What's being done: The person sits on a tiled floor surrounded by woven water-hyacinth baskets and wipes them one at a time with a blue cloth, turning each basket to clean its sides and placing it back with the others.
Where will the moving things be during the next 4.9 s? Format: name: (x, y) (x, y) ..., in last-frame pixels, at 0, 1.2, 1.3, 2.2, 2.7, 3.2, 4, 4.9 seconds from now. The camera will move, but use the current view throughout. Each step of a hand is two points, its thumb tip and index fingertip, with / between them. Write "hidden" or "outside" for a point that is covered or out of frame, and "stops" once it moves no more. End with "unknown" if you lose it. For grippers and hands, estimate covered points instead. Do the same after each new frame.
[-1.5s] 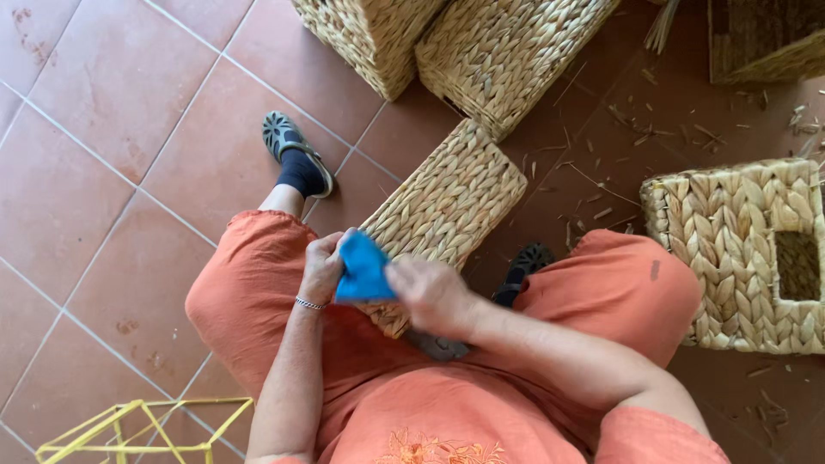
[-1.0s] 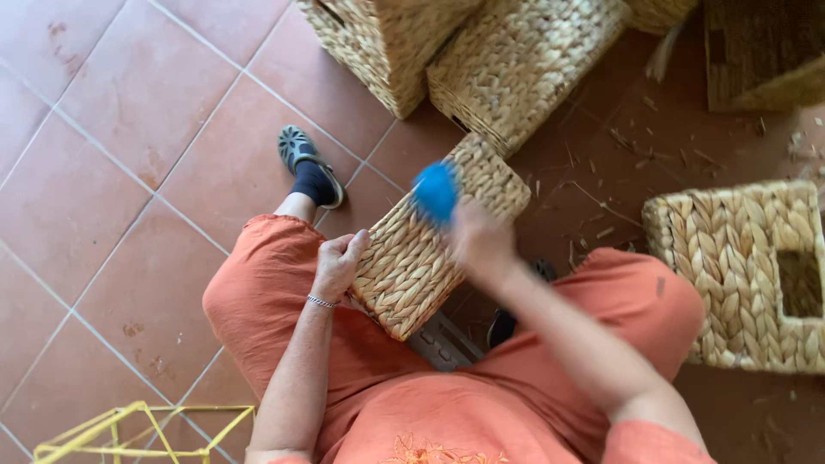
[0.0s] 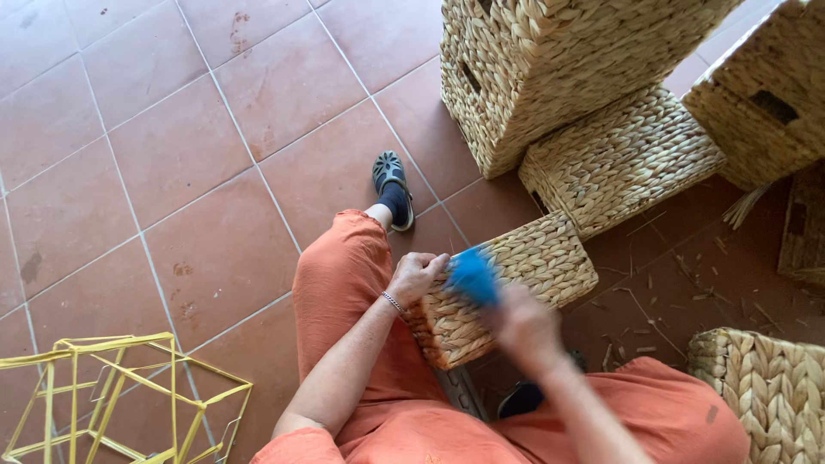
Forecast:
blue cloth: (474, 280) outside outside hidden hidden (750, 290) (614, 277) (431, 310)
small woven basket: (505, 286) (519, 288) (504, 274) (184, 108) (211, 141) (199, 163) (185, 178) (185, 178)
small woven basket: (763, 393) (763, 393) (763, 393) outside (588, 202) (480, 215) (336, 298) (498, 282)
left hand: (447, 258)/(442, 268) (394, 264)/(402, 268) (358, 260)/(365, 270) (96, 195)/(126, 204) (177, 175)/(194, 184) (174, 203)/(144, 198) (462, 245)/(488, 214) (432, 256)/(432, 271)
right hand: (493, 310)/(501, 298) (812, 413)/outside outside outside (687, 251)/(700, 249) (652, 259)/(660, 249) (628, 297)/(631, 266) (457, 345)/(451, 311)

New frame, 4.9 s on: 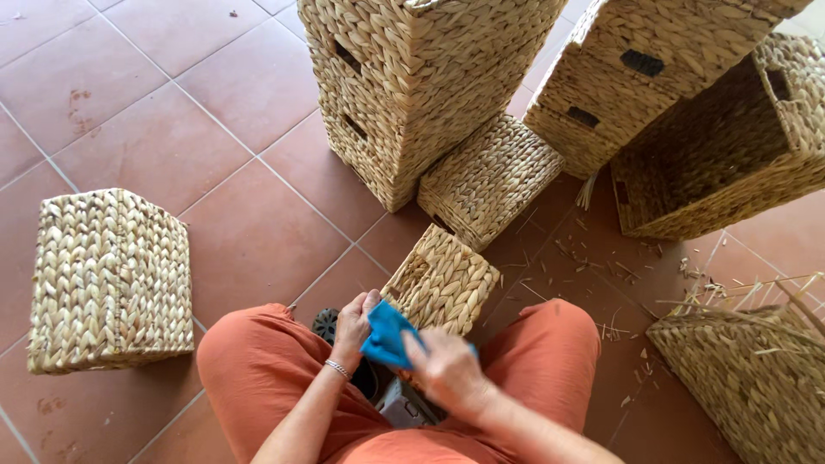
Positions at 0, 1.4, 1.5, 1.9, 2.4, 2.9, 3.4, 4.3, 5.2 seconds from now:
blue cloth: (391, 335) (451, 224) (451, 219) (411, 282) (387, 326) (448, 243) (471, 219) (377, 316) (494, 256)
small woven basket: (438, 294) (422, 303) (421, 302) (429, 299) (436, 288) (433, 300) (430, 301) (429, 275) (437, 309)
left hand: (374, 290)/(377, 304) (372, 278)/(369, 294) (371, 279)/(370, 294) (377, 278)/(380, 300) (380, 269)/(383, 281) (385, 280)/(386, 289) (377, 285)/(384, 296) (371, 259)/(382, 274) (420, 271)/(423, 284)
right hand: (420, 357)/(409, 330) (458, 248)/(472, 236) (457, 246)/(472, 231) (445, 311)/(439, 288) (414, 345)/(409, 316) (464, 280)/(469, 255) (473, 249)/(485, 225) (416, 331)/(399, 301) (494, 254)/(486, 247)

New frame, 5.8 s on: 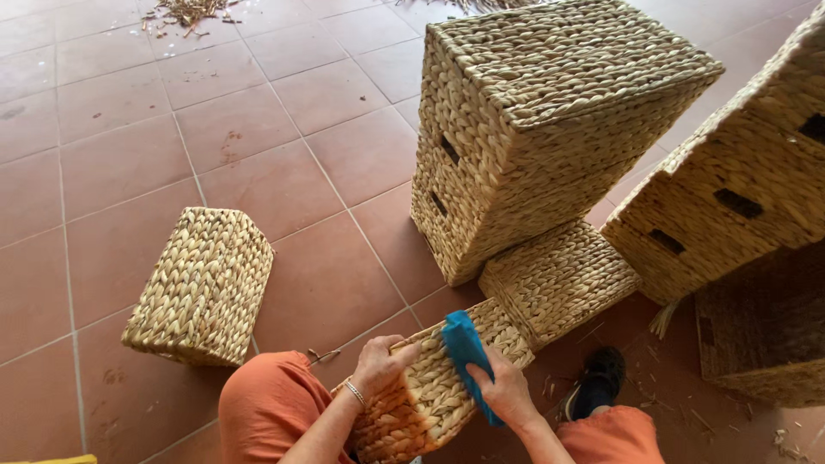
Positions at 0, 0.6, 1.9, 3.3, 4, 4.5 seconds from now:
blue cloth: (469, 358) (400, 383) (412, 364) (404, 363) (538, 373) (379, 372)
left hand: (416, 348)/(408, 345) (397, 334)/(398, 347) (404, 325)/(403, 341) (401, 332)/(400, 342) (386, 333)/(388, 341) (383, 333)/(379, 351)
right hand: (473, 367)/(476, 350) (430, 416)/(422, 379) (429, 401)/(439, 361) (421, 409)/(425, 376) (529, 379)/(544, 380) (401, 419)/(398, 384)

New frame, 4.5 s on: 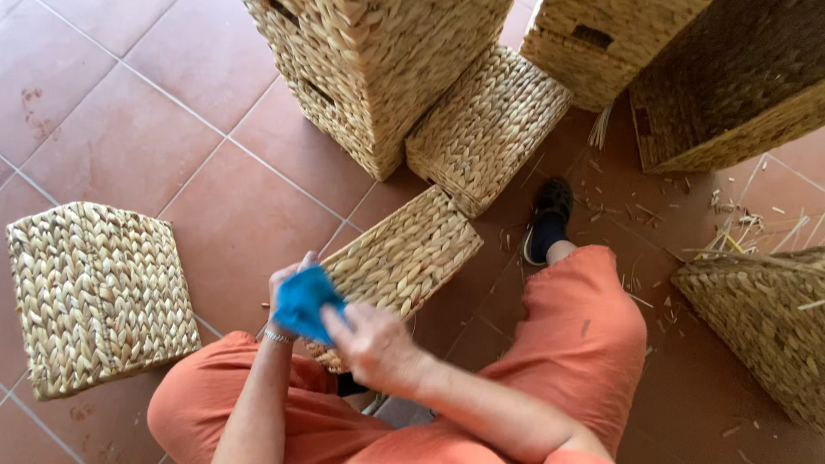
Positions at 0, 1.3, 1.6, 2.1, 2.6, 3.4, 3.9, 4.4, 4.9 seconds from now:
blue cloth: (308, 304) (336, 267) (402, 219) (312, 294) (487, 224) (506, 217) (456, 280) (499, 198) (443, 170)
small woven basket: (393, 268) (393, 271) (385, 280) (391, 271) (386, 281) (437, 215) (469, 258) (454, 274) (433, 237)
left hand: (310, 255)/(317, 273) (302, 254)/(316, 252) (312, 257)/(323, 256) (305, 258)/(321, 262) (330, 267)/(334, 265) (350, 258)/(345, 251) (369, 242)/(393, 249) (406, 260)/(410, 268) (385, 232)/(392, 238)
right hand: (352, 336)/(333, 307) (381, 304)/(365, 286) (419, 244)/(425, 230) (356, 319)/(341, 296) (484, 217)/(491, 214) (491, 237)/(515, 216) (456, 302)/(471, 274) (502, 215)/(516, 195) (458, 204)/(467, 180)

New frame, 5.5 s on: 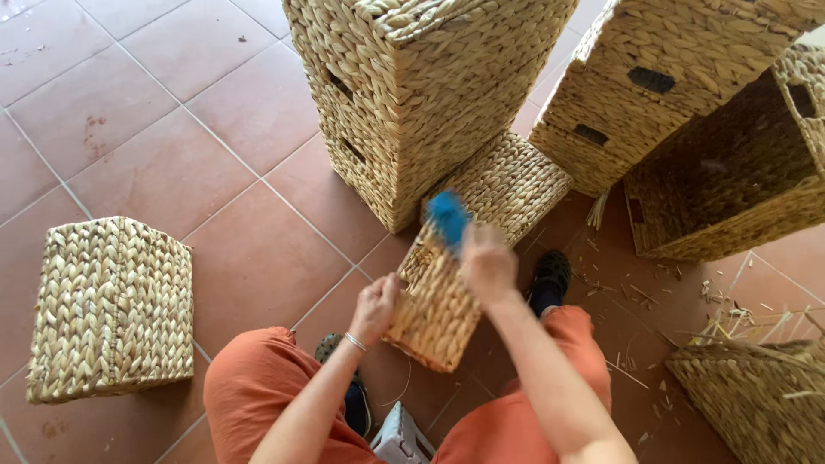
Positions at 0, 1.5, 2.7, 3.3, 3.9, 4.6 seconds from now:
blue cloth: (449, 220) (405, 269) (431, 244) (498, 255) (440, 299) (625, 247)
small woven basket: (438, 296) (434, 287) (434, 294) (435, 320) (393, 331) (392, 285)
left hand: (395, 277)/(405, 288) (375, 266)/(382, 294) (383, 275)/(388, 295) (382, 297)/(381, 309) (382, 287)/(368, 306) (291, 300)/(288, 292)
right hand: (463, 243)/(471, 228) (433, 301)/(430, 280) (453, 279)/(454, 260) (494, 257)/(504, 244) (440, 308)/(450, 294) (610, 247)/(625, 228)

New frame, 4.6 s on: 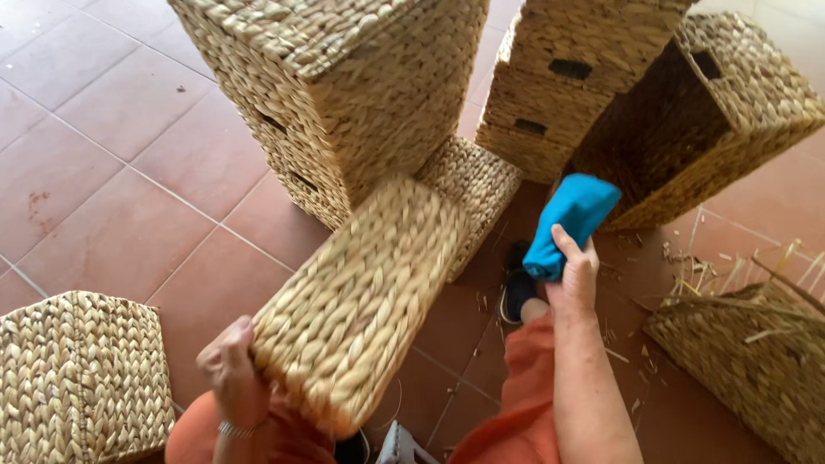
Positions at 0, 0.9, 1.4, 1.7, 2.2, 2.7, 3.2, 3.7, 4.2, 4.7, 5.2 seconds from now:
blue cloth: (569, 224) (435, 179) (441, 182) (350, 258) (441, 171) (414, 193) (311, 323) (386, 217) (458, 177) (330, 291) (345, 265)
small woven basket: (358, 303) (400, 274) (396, 266) (401, 257) (396, 269) (391, 272) (406, 257) (397, 266) (397, 264) (406, 256) (401, 256)
left hand: (258, 338)/(254, 330) (327, 297)/(340, 306) (326, 261)/(337, 277) (315, 265)/(326, 271) (316, 270)/(330, 281) (317, 270)/(332, 281) (313, 268)/(325, 273) (319, 267)/(331, 276) (322, 265)/(332, 273) stops
right hand: (555, 227)/(566, 207) (443, 212)/(453, 184) (451, 208)/(463, 186) (408, 298)/(396, 282) (448, 202)/(459, 188) (448, 212)/(446, 212) (369, 334)/(347, 313) (418, 251)/(415, 246) (457, 202)/(469, 184) (391, 298)/(369, 287) (398, 297)/(387, 284)

